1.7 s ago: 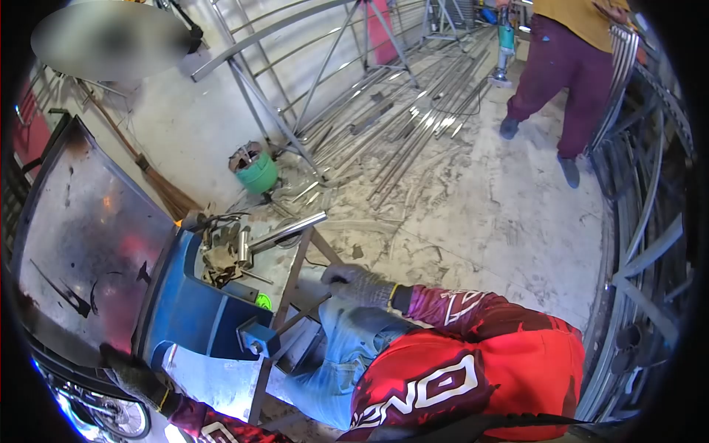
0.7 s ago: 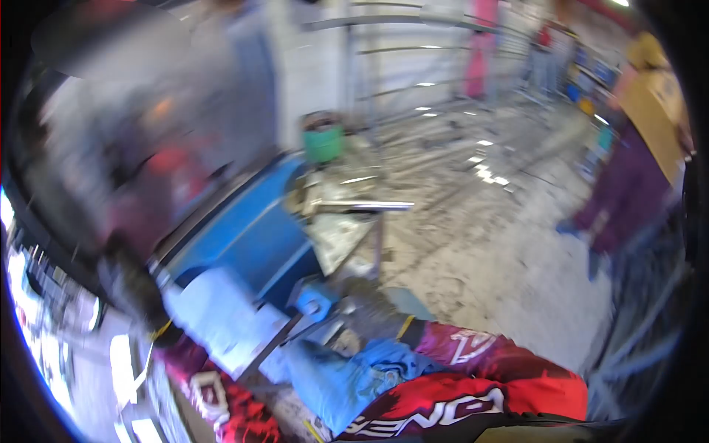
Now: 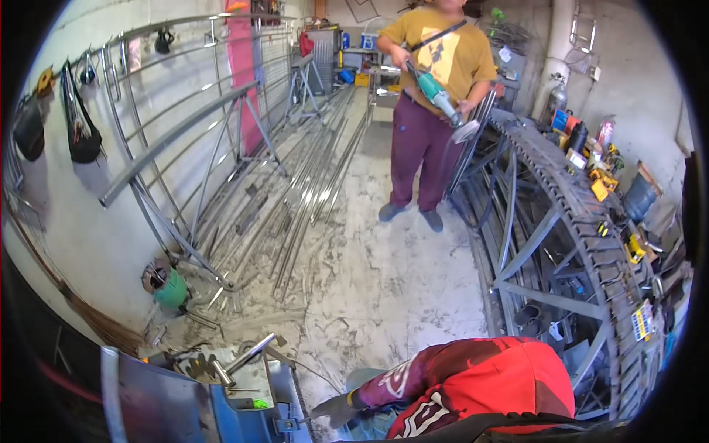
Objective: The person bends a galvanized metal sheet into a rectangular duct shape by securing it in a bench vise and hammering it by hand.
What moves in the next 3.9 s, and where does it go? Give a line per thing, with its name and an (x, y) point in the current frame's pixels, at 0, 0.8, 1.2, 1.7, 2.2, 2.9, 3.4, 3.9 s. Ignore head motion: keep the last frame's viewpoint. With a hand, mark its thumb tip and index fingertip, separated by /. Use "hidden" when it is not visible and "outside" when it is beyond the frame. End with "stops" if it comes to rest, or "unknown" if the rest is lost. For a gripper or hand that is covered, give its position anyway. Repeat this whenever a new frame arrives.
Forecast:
bent galvanized metal sheet: (150, 399) (170, 414) (169, 429) (156, 418) (156, 417) (154, 426) (157, 430) (166, 440)
left hand: (183, 402)/(166, 398) outside unknown
right hand: (332, 426)/(313, 412) outside/(414, 438) (442, 411)/(444, 407) (431, 331)/(437, 337) (425, 343)/(429, 346) (410, 390)/(412, 393) (414, 352)/(417, 355) (403, 341)/(404, 342)

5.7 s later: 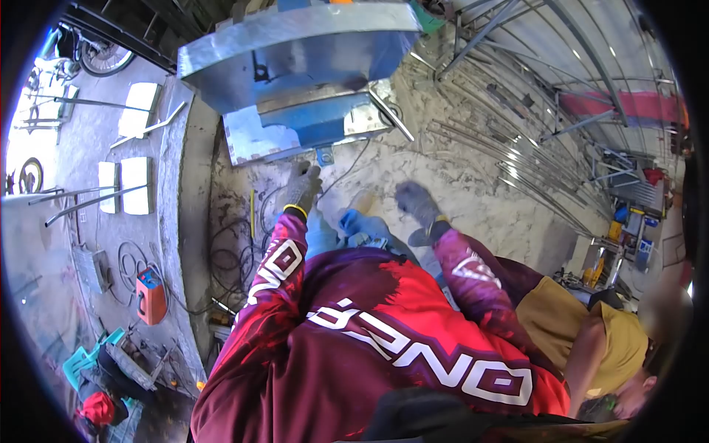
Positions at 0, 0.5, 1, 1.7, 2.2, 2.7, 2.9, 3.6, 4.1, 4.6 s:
steel vise handle: (325, 158) (325, 158) (328, 166) (322, 166) (302, 168) (289, 170) (283, 170) stops
left hand: (319, 169)/(314, 164) (305, 164)/(303, 157) (311, 166)/(319, 169) (305, 160)/(305, 165) (262, 169)/(269, 165) (243, 167)/(243, 171) (243, 170)/(247, 175) (269, 229)/(270, 231) (170, 59)/(161, 46) (201, 35)/(202, 25)
right hand: (396, 191)/(395, 194) (377, 136)/(373, 135) (347, 175)/(347, 172) (339, 160)/(346, 160) (331, 159)/(340, 155) (317, 167)/(326, 159) (321, 165)/(336, 158) (399, 206)/(399, 208) (415, 16)/(416, 5) (398, 17)/(398, 4)

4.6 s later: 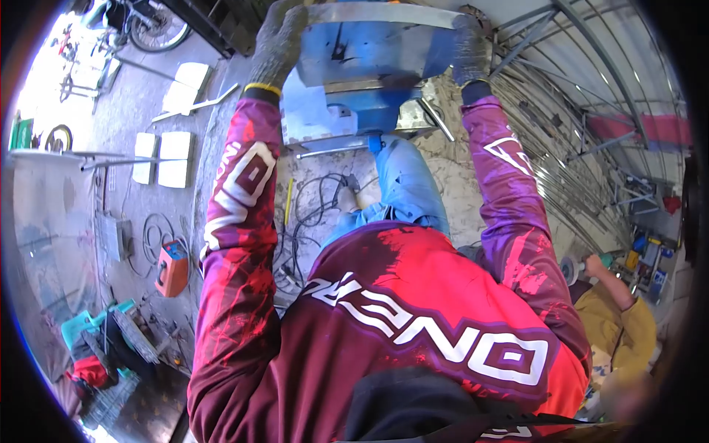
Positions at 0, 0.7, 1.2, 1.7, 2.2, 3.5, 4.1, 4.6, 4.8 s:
bent galvanized metal sheet: (377, 44) (393, 34) (404, 24) (362, 43) (389, 30) (371, 37) stops
steel vise handle: (332, 151) (336, 152) (355, 148) (356, 151) (387, 152) hidden hidden hidden hidden
left hand: (301, 9)/(298, 2) (313, 156)/(315, 156) (314, 148)/(304, 148) (314, 150)/(309, 153) (365, 155)/(367, 155) (318, 85)/(315, 76) stops
right hand: (453, 25)/(453, 15) (466, 10)/(452, 4) (470, 10)/(458, 4) (389, 18)/outside (399, 7)/outside outside outside outside outside

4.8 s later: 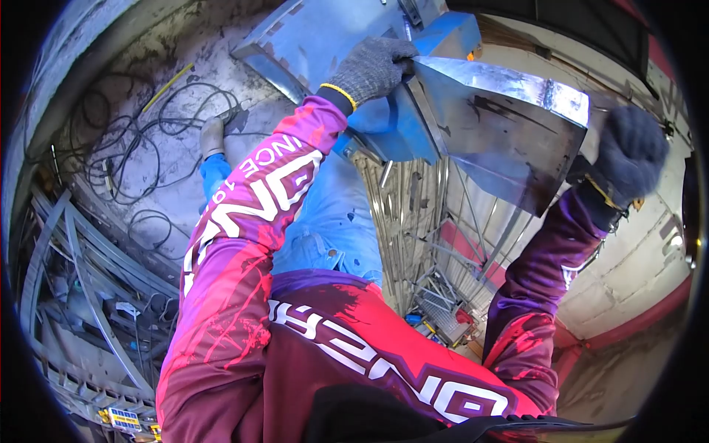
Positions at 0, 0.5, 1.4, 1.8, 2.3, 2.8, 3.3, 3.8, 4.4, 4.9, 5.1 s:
bent galvanized metal sheet: (507, 127) (506, 127) (489, 122) (494, 130) stops
shiny steel hammer: (385, 175) (385, 175) (385, 175) (385, 175) (385, 175) (400, 148) (407, 215) (334, 108) (349, 100) stops
left hand: (407, 65)/(415, 52) (403, 63)/(412, 55) (385, 44)/(390, 42) (324, 106)/(324, 103) (194, 161)/(190, 160) (222, 176)/(215, 166) (243, 160)/(243, 157) (216, 169)/(217, 163) (212, 171)/(214, 164) (207, 170)/(209, 164) (207, 170)/(208, 164)
right hand: (668, 155)/(658, 173) (646, 142)/(643, 138) (581, 141)/(608, 102) (513, 237)/(507, 236) (386, 180)/(395, 177) (393, 148)/(398, 155) (406, 241)/(402, 245) (326, 113)/(318, 125) (345, 98)/(332, 113) stops

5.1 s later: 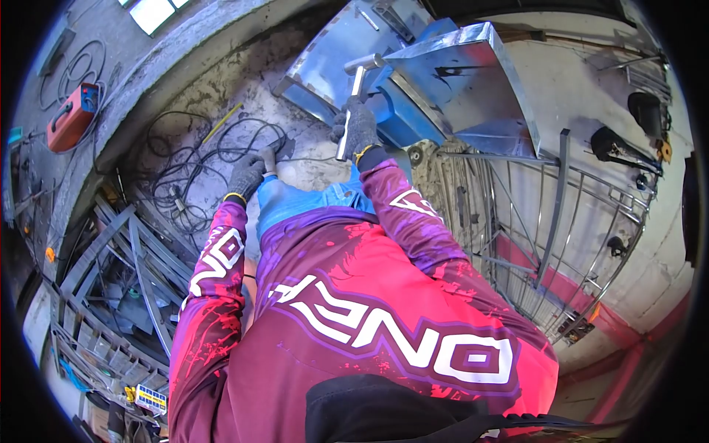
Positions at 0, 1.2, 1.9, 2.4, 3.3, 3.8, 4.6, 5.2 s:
shiny steel hammer: (354, 94) (354, 99) (352, 105) (363, 100) (359, 102) (344, 67) (369, 91) (369, 91)
left hand: (261, 164)/(262, 162) (251, 172)/(254, 174) (250, 175)/(252, 176) (249, 177)/(251, 178) (251, 177)/(253, 178) (247, 206)/(250, 209) (261, 176)/(263, 175) (270, 175)/(270, 174)
right hand: (350, 96)/(344, 106) (350, 102)/(344, 114) (347, 111)/(343, 121) (358, 105)/(353, 115) (353, 107)/(348, 121) (336, 83)/(335, 84) (376, 142)/(387, 149) (374, 143)/(378, 144)

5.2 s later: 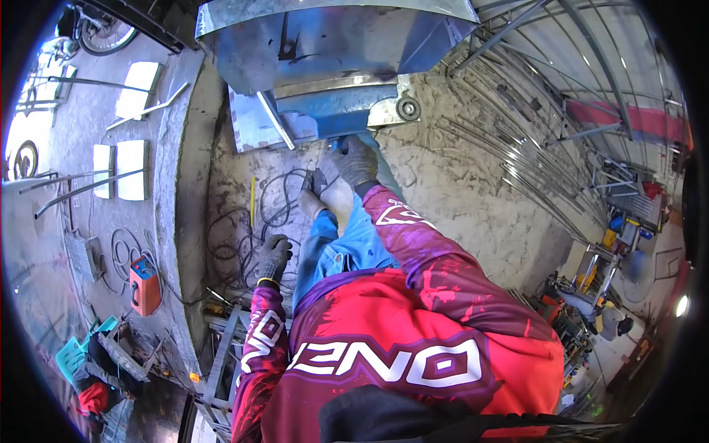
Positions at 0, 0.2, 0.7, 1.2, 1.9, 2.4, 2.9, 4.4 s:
bent galvanized metal sheet: (332, 42) (332, 42) (329, 45) (349, 33) (341, 32) (327, 35) (331, 38) (325, 36)
steel vise handle: (338, 146) (359, 152) (373, 152) (377, 146) (373, 143) (384, 143) stops
left hand: (285, 241)/(287, 237) (284, 231)/(286, 227) (216, 35)/(213, 8) (313, 13)/outside outside outside outside outside
right hand: (338, 150)/(346, 145) (368, 148)/(376, 144) (396, 153)/(396, 148) (406, 147)/(409, 144) (406, 133)/(410, 123) outside outside/(441, 1) outside

